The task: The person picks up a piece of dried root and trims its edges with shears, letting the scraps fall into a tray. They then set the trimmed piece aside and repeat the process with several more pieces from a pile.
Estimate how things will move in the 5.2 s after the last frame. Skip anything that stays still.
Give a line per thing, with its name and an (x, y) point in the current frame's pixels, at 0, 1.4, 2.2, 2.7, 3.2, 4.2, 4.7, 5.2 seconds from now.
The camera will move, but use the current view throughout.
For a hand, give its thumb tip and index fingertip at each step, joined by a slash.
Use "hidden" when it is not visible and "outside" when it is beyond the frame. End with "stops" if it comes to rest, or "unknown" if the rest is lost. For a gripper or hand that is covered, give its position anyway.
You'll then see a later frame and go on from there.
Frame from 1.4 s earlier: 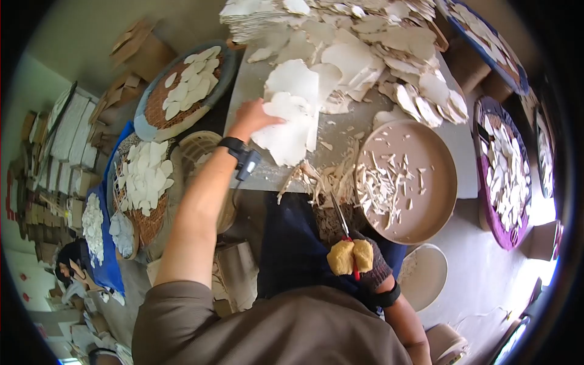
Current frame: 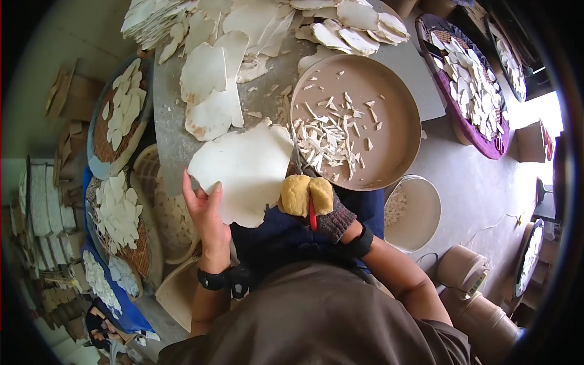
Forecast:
shears with yellow padded red handles: (305, 181) (300, 180) (290, 188) (289, 192) (294, 193) (286, 193) stops
large white dried root slice: (243, 172) (233, 165) (226, 156) (226, 156) (224, 153) (211, 151) (216, 156) (226, 163)
left hand: (218, 187)/(190, 169) (218, 190)/(191, 162) (208, 173)/(183, 151) (208, 171)/(188, 142) (201, 170)/(194, 147) (196, 176)/(197, 176) (201, 180)/(201, 181) (210, 186)/(208, 186)
right hand: (295, 199)/(286, 187) (301, 188)/(286, 184) (288, 199)/(276, 203) (290, 201)/(276, 213) (293, 213)/(286, 207) (292, 204)/(276, 204) (289, 209)/(277, 210) (289, 209)/(275, 203)

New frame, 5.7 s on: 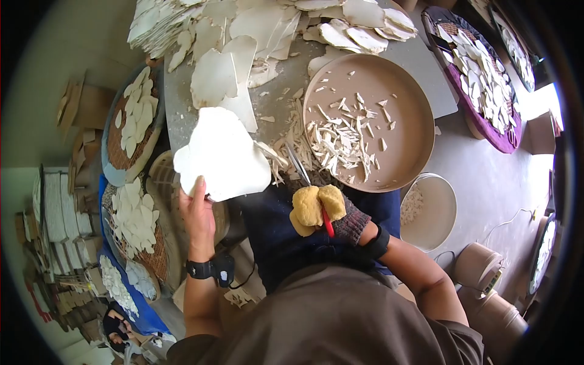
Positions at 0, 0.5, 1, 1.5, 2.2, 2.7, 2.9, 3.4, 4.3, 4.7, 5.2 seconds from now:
large white dried root slice: (222, 156) (254, 176) (255, 179) (255, 177) (252, 177) (249, 152) (247, 157) (250, 154) (241, 150) (243, 150) (246, 155)
left hand: (202, 181)/(197, 169) (228, 189)/(219, 170) (255, 202)/(231, 184) (248, 199)/(223, 179) (242, 196)/(219, 166) (235, 194)/(236, 172) (261, 188)/(263, 178) (258, 196)/(269, 193) (256, 166)/(245, 149) (256, 167)/(246, 149) (259, 174)/(251, 155)
right hand: (307, 213)/(298, 206) (308, 202)/(297, 201) (303, 209)/(295, 200) (318, 193)/(303, 188) (311, 203)/(300, 198) (310, 199)/(300, 191) (304, 204)/(296, 194) (324, 193)/(309, 189) (306, 207)/(296, 202) stops

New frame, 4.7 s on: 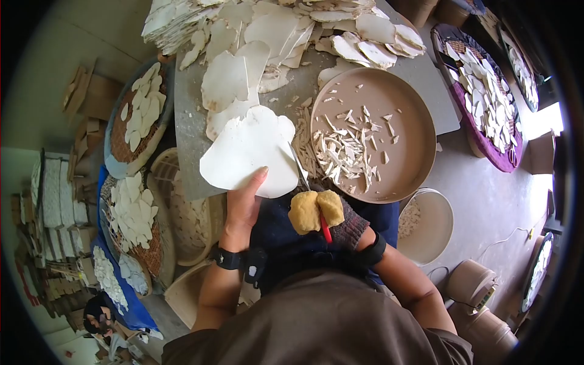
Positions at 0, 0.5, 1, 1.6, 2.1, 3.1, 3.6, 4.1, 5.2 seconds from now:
shears with yellow padded red handles: (310, 193) (309, 195) (312, 195) (310, 204) (304, 197) (311, 193) (311, 199) (309, 201) (300, 200)
large white dried root slice: (251, 153) (254, 158) (255, 160) (231, 168) (232, 166) (249, 167) (253, 168) (240, 163) (240, 173)
left hand: (263, 171)/(253, 152) (265, 178)/(258, 158) (268, 177)/(259, 158) (218, 164)/(217, 159) (225, 161)/(222, 160) (243, 189)/(244, 178) (240, 183)/(231, 156) (227, 178)/(231, 163) (218, 162)/(218, 152)
right hand: (307, 212)/(296, 207) (306, 210)/(295, 205) (306, 211)/(296, 206) (314, 223)/(301, 213) (311, 207)/(296, 205) (313, 203)/(301, 204) (314, 209)/(300, 210) (311, 216)/(303, 213) (301, 210)/(290, 213)

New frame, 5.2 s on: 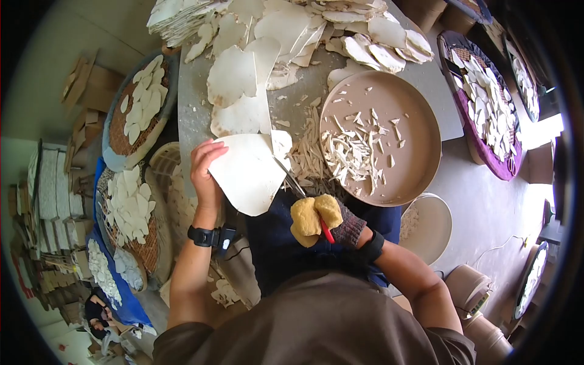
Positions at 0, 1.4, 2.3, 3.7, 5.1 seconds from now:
shears with yellow padded red handles: (308, 201) (326, 199) (329, 195) (315, 202) (301, 197)
large white dried root slice: (247, 171) (277, 184) (265, 187) hidden hidden
small white root offcut: hidden (287, 133) (287, 133) (280, 143) (272, 159)
left hand: (224, 159)/(226, 149) (256, 201)/(243, 171) (243, 193)/(236, 161) (260, 148)/(259, 141) (268, 164)/(266, 156)
right hand: (310, 211)/(298, 214) (323, 211)/(314, 207) (325, 207)/(313, 203) (321, 201)/(309, 205) (299, 215)/(289, 209)

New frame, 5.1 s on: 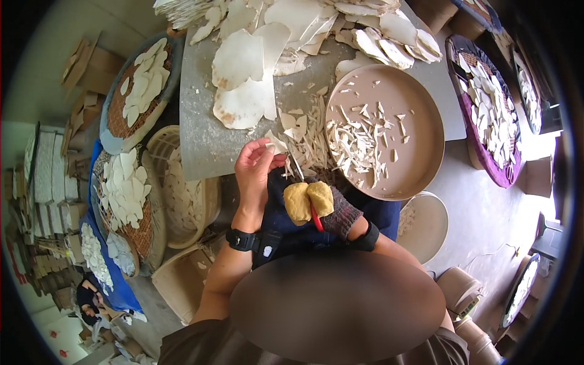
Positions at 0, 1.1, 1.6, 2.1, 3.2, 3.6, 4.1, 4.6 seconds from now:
shears with yellow padded red handles: (304, 185) (310, 199) (330, 183) (335, 184) (331, 192) (326, 193) (330, 197) (329, 178)
white root slice with brown stain: (238, 59) (237, 58) (262, 108) (281, 148) (258, 149) (260, 157) (261, 157) (278, 159)
left hand: (272, 149)/(270, 141) (231, 81)/(207, 81) (229, 131)/(221, 114) (248, 167)/(242, 148) (234, 169)/(233, 152) (228, 163)/(231, 172) (231, 162)/(231, 160) (254, 177)/(244, 154)
right hand: (301, 203)/(291, 197) (309, 216)/(305, 209) (326, 199)/(316, 198) (334, 195)/(321, 193) (333, 209)/(322, 203) (322, 213)/(311, 204) (327, 218)/(316, 206) (322, 195)/(312, 189)

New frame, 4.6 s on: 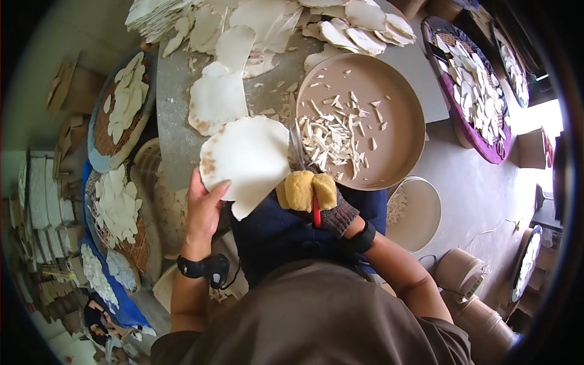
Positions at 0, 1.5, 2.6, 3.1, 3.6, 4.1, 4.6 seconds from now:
shears with yellow padded red handles: (306, 174) (292, 173) (296, 174) (296, 180) (301, 178) stops
white root slice with brown stain: (246, 162) (228, 148) (235, 146) (235, 147) (240, 150) stops
left hand: (227, 181)/(217, 160) (236, 165)/(228, 152) (251, 165)/(247, 156) (251, 168)/(246, 157) (255, 173)/(251, 160) (255, 173)/(253, 160) (242, 172)/(230, 154)
right hand: (300, 192)/(289, 187) (286, 195)/(277, 183) (290, 191)/(281, 184) (291, 198)/(282, 189) (291, 200)/(284, 188) (291, 202)/(287, 184) (296, 192)/(285, 186)

